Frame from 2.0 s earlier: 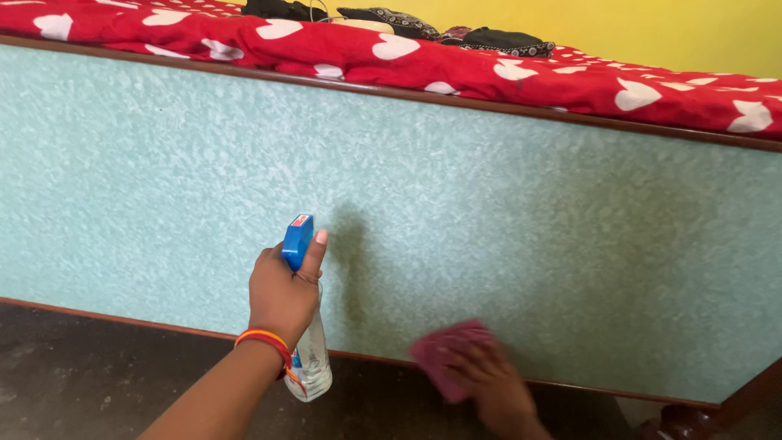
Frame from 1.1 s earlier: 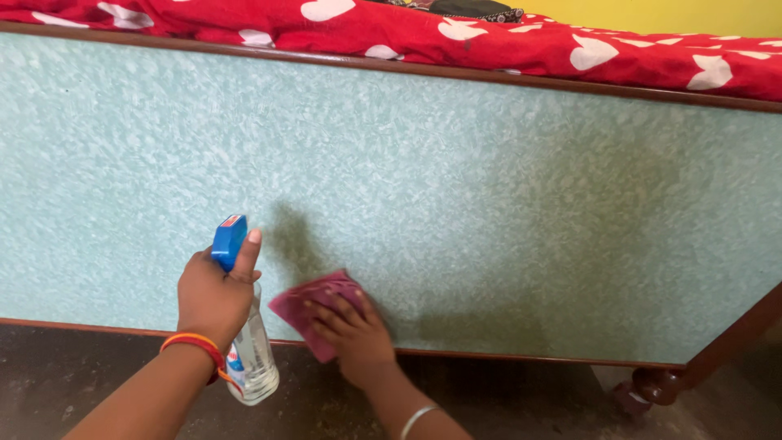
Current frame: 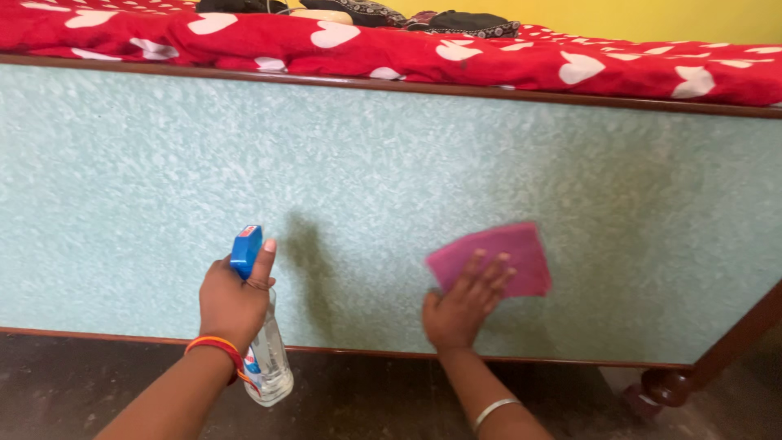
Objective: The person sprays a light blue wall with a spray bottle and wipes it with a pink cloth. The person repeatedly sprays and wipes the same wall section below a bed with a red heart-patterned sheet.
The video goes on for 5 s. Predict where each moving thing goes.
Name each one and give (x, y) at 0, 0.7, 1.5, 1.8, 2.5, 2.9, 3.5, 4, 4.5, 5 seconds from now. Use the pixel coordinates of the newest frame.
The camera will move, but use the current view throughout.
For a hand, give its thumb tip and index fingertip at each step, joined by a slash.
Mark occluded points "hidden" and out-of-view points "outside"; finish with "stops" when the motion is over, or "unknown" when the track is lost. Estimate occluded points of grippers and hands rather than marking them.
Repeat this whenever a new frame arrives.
clear spray bottle with blue trigger head: (260, 321) (271, 322) (279, 321) (264, 324) (270, 313) (270, 311) (249, 325) (208, 331) (196, 344) (148, 307)
pink cleaning cloth: (492, 260) (419, 219) (443, 157) (318, 276) (679, 213) (671, 196) (288, 193) (577, 199) (563, 208) (577, 192)
left hand: (274, 244)/(266, 276) (284, 246)/(276, 277) (292, 243)/(286, 276) (282, 248)/(267, 270) (287, 238)/(277, 270) (281, 237)/(273, 265) (260, 245)/(253, 281) (234, 245)/(219, 272) (204, 248)/(206, 266) (164, 228)/(170, 234)
right hand: (439, 291)/(486, 253) (402, 261)/(404, 220) (407, 204)/(418, 157) (300, 309)/(283, 290) (649, 203)/(693, 192) (645, 177)/(693, 175) (291, 237)/(260, 204) (522, 237)/(564, 181) (510, 222)/(562, 180) (486, 206)/(559, 176)

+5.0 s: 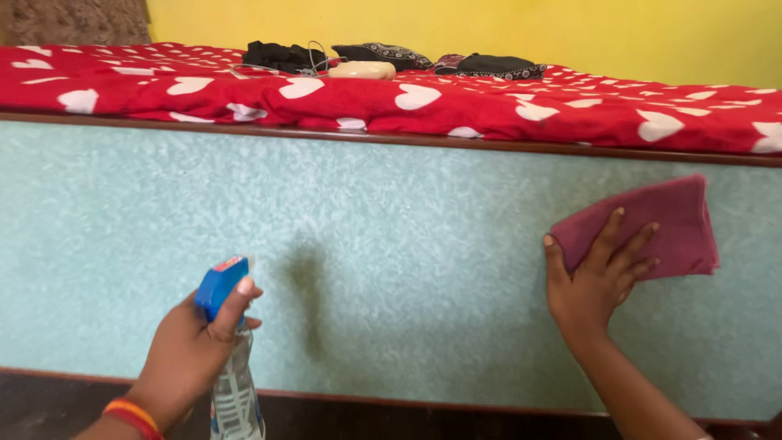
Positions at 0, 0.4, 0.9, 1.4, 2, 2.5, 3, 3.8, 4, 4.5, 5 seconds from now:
clear spray bottle with blue trigger head: (232, 357) (204, 331) (160, 329) (138, 338) (107, 312) (110, 285) (58, 316) (44, 329) (47, 322) outside outside
pink cleaning cloth: (641, 231) (584, 215) (311, 208) (418, 233) (379, 249) (405, 257) (390, 239) (354, 215) (375, 223) (384, 219) (303, 169)
left hand: (251, 280)/(247, 283) (219, 270)/(232, 279) (164, 260)/(186, 277) (156, 273)/(161, 292) (120, 249)/(133, 276) (116, 215)/(120, 246) (67, 224)/(89, 257) (62, 241)/(80, 280) (58, 237)/(80, 274) outside/(3, 274) outside
right hand: (545, 246)/(620, 215) (503, 240)/(566, 198) (262, 253)/(276, 207) (371, 265)/(417, 218) (324, 289)/(364, 237) (344, 302)/(382, 245) (334, 282)/(375, 226) (305, 252)/(360, 202) (334, 250)/(388, 206) (319, 231)/(386, 201) (236, 187)/(291, 156)

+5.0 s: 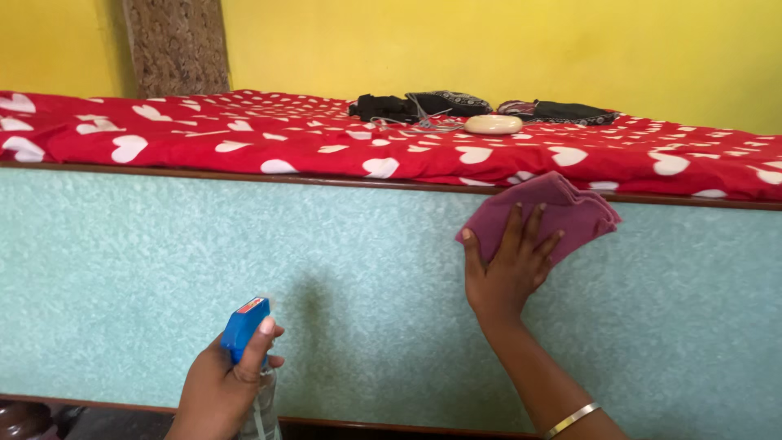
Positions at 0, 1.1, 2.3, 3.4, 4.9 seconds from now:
clear spray bottle with blue trigger head: (255, 389) (257, 375) (265, 373) (333, 356) (272, 373)
pink cleaning cloth: (538, 220) (622, 301) (642, 349) (565, 281) (520, 308)
left hand: (272, 318)/(264, 320) (266, 307)/(261, 326) (280, 301)/(274, 324) (343, 298)/(340, 319) (289, 312)/(282, 325)
right hand: (465, 234)/(518, 207) (597, 282)/(637, 274) (634, 331)/(667, 339) (516, 291)/(570, 267) (476, 313)/(508, 289)

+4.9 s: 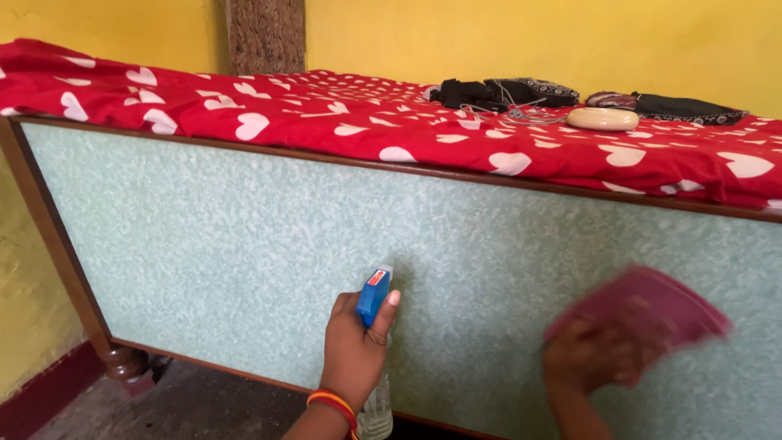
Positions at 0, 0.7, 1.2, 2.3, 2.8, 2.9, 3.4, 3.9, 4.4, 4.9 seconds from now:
pink cleaning cloth: (639, 321) (438, 255) (433, 317) (455, 369) (628, 376) (629, 374) (538, 341) (490, 332) (669, 359) (470, 344)
left hand: (395, 297)/(380, 309) (389, 294)/(375, 304) (387, 299)/(375, 312) (398, 310)/(378, 325) (408, 308)/(386, 324) (408, 307)/(388, 317) (398, 311)/(378, 319) (403, 310)/(383, 323) (411, 310)/(391, 320) (407, 309)/(385, 324)
right hand: (581, 320)/(625, 298) (416, 300)/(419, 277) (429, 352)/(422, 336) (482, 344)/(451, 348) (670, 367)/(627, 372) (671, 361)/(635, 375) (495, 323)/(556, 338) (487, 330)/(531, 320) (668, 345)/(709, 380) (421, 364)/(472, 324)

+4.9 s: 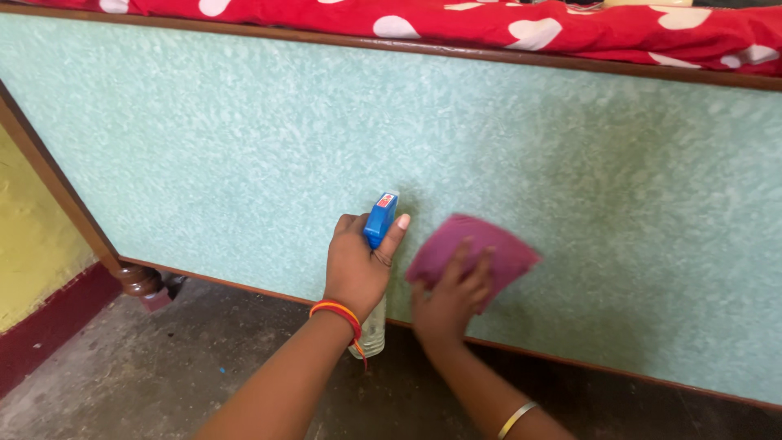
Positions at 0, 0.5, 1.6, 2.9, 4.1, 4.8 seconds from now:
clear spray bottle with blue trigger head: (373, 277) (380, 280) (361, 277) (352, 270) (325, 262) (317, 267)
pink cleaning cloth: (470, 259) (520, 225) (429, 266) (417, 143) (632, 138) (433, 114)
left hand: (406, 220)/(384, 238) (415, 222)/(393, 237) (394, 216)/(373, 225) (376, 201)/(361, 222) (347, 192)/(330, 206) (333, 199)/(319, 215)
right hand: (420, 280)/(473, 239) (472, 250)/(520, 205) (420, 300)/(396, 272) (399, 201)/(389, 148) (553, 159)/(610, 111) (419, 154)/(406, 116)

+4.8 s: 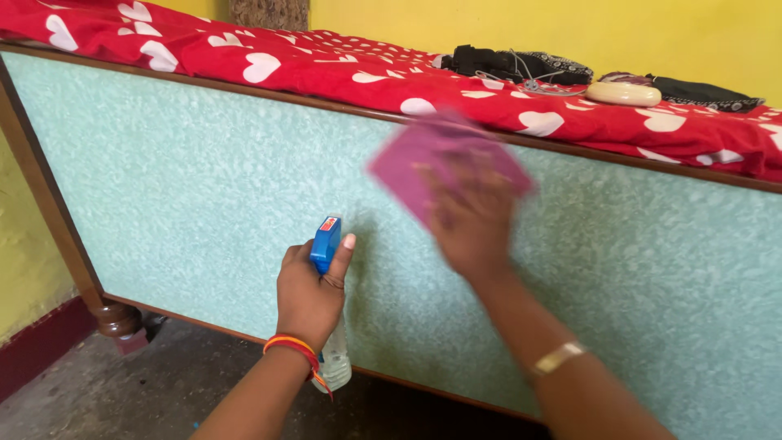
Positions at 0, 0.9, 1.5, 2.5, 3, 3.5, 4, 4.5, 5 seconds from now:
clear spray bottle with blue trigger head: (329, 308) (344, 316) (340, 316) (345, 321) (348, 320) (341, 322) (325, 322) (333, 323) (352, 323)
pink cleaning cloth: (450, 169) (415, 239) (523, 228) (420, 277) (471, 321) (617, 366) (382, 299) (444, 338) (659, 413)
left hand: (351, 242)/(333, 256) (370, 249)/(352, 264) (369, 250)/(350, 266) (377, 257)/(353, 271) (382, 257)/(359, 272) (376, 262)/(351, 282) (350, 258)/(328, 283) (362, 257)/(339, 276) (378, 255)/(350, 272)
right hand: (434, 204)/(425, 169) (392, 286)/(391, 264) (485, 262)/(506, 221) (402, 319)/(391, 286) (475, 359)/(456, 325) (597, 411)/(590, 363) (386, 344)/(365, 315) (464, 377)/(436, 346) outside/(646, 425)

